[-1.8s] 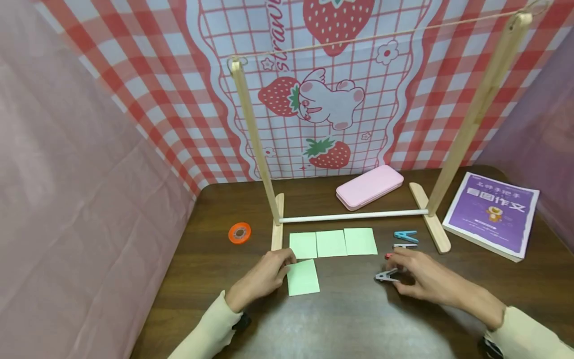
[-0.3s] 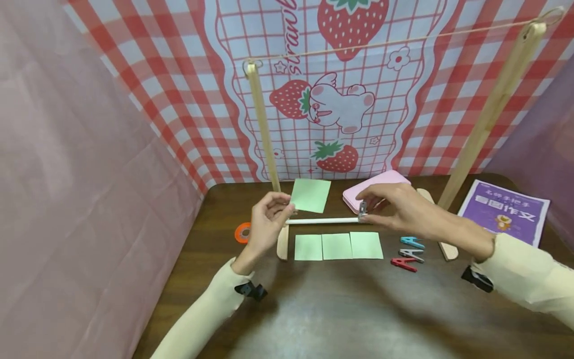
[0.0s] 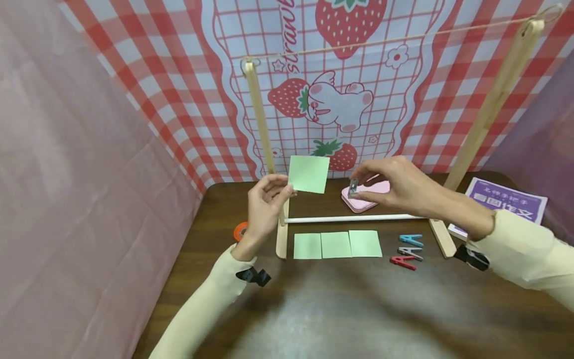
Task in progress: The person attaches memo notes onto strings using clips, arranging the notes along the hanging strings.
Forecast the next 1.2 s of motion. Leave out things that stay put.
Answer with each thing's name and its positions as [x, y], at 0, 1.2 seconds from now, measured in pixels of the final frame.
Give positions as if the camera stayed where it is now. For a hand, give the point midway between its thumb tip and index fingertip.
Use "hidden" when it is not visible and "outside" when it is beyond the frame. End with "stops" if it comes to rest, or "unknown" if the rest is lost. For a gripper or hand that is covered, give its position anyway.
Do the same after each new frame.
green memo note: [309, 174] [294, 119]
gray clip: [353, 187] [321, 107]
left hand: [290, 183] [276, 135]
right hand: [353, 190] [323, 98]

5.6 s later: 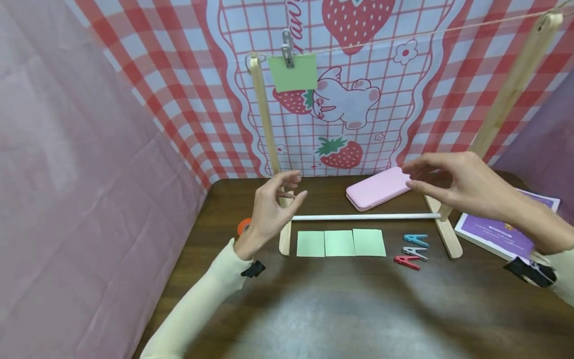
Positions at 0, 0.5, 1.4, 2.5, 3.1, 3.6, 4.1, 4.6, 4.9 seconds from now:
left hand: [304, 182] [310, 215] [314, 241] [315, 242] [314, 241] [314, 245] [313, 240] [304, 237] [299, 237]
right hand: [404, 182] [410, 229] [405, 262] [406, 264] [410, 267] [411, 269] [411, 270] [406, 261] [404, 260]

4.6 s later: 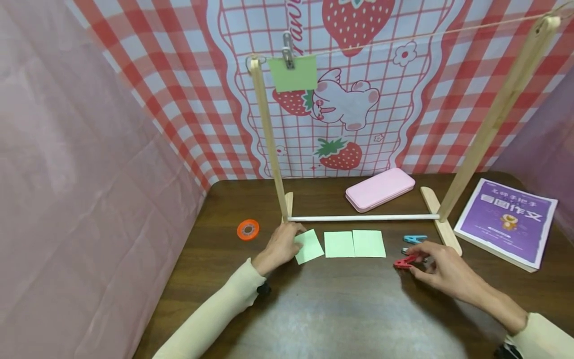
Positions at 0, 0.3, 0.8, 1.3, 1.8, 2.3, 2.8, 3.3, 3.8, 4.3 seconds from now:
green memo note: [309, 246] [306, 246] [305, 248] [310, 238] [318, 224] [325, 210] [328, 194] [335, 169] [337, 144] [331, 122]
red clip: [405, 262] [404, 260] [399, 253] [393, 239] [383, 225] [376, 197] [369, 169] [364, 128] [352, 91] [350, 60]
left hand: [304, 238] [299, 239] [301, 239] [303, 233] [308, 222] [313, 209] [314, 195] [320, 174] [322, 152] [318, 132]
right hand: [406, 262] [404, 261] [396, 254] [391, 240] [381, 228] [374, 203] [371, 172] [364, 130] [353, 90] [352, 52]

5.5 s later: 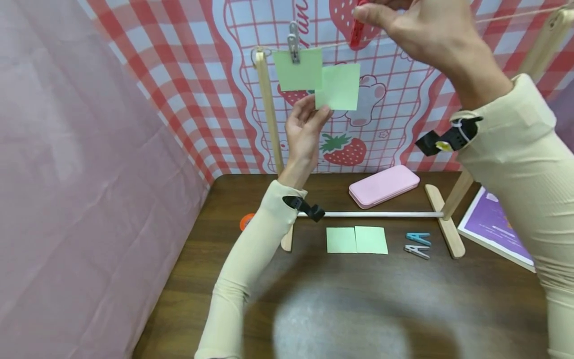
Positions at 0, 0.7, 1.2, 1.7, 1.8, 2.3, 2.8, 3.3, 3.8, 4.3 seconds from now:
green memo note: [338, 87] [344, 80] [345, 77] [345, 79] [344, 79] [343, 74] stops
red clip: [358, 28] [347, 42] [344, 48] [343, 49] [342, 49] stops
left hand: [322, 103] [327, 97] [329, 93] [328, 95] [328, 95] [324, 100] [325, 113] [331, 145] [334, 178] [335, 203]
right hand: [356, 1] [344, 24] [341, 31] [341, 38] [341, 36] [361, 20] [394, 51] [407, 99] [413, 150] [417, 189]

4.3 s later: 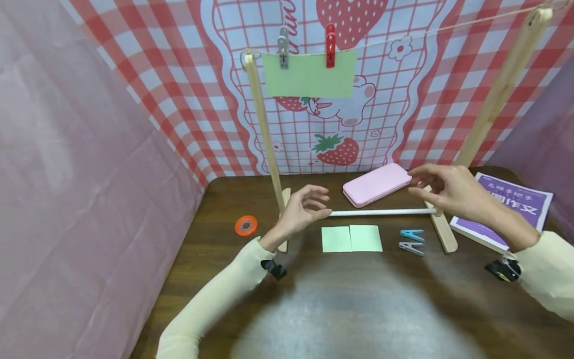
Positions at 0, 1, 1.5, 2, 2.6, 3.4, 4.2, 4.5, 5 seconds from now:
left hand: [329, 202] [328, 232] [330, 233] [332, 233] [331, 235] [328, 234] [325, 230] stops
right hand: [408, 185] [414, 236] [413, 248] [414, 249] [414, 252] [418, 253] [414, 244] [412, 243] [405, 239]

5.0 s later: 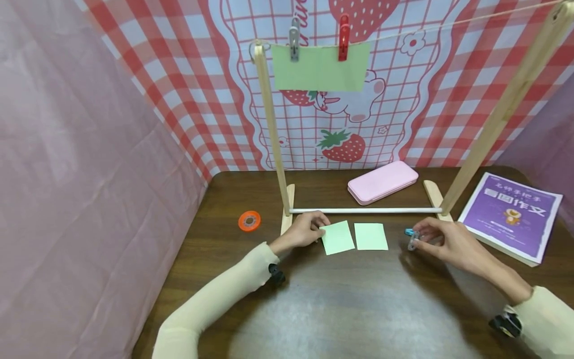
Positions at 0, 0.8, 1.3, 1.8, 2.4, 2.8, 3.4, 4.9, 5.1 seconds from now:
green memo note: [337, 237] [335, 222] [338, 204] [348, 181] [355, 147] [362, 130] [377, 105] [392, 71] [390, 70]
gray clip: [413, 241] [403, 225] [386, 210] [374, 178] [369, 142] [378, 109] [384, 77] [395, 30] [392, 36]
left hand: [326, 229] [320, 219] [323, 207] [332, 186] [339, 157] [345, 141] [357, 120] [369, 95] [368, 94]
right hand: [412, 238] [399, 224] [382, 208] [371, 174] [368, 138] [379, 103] [388, 63] [394, 2] [388, 8]

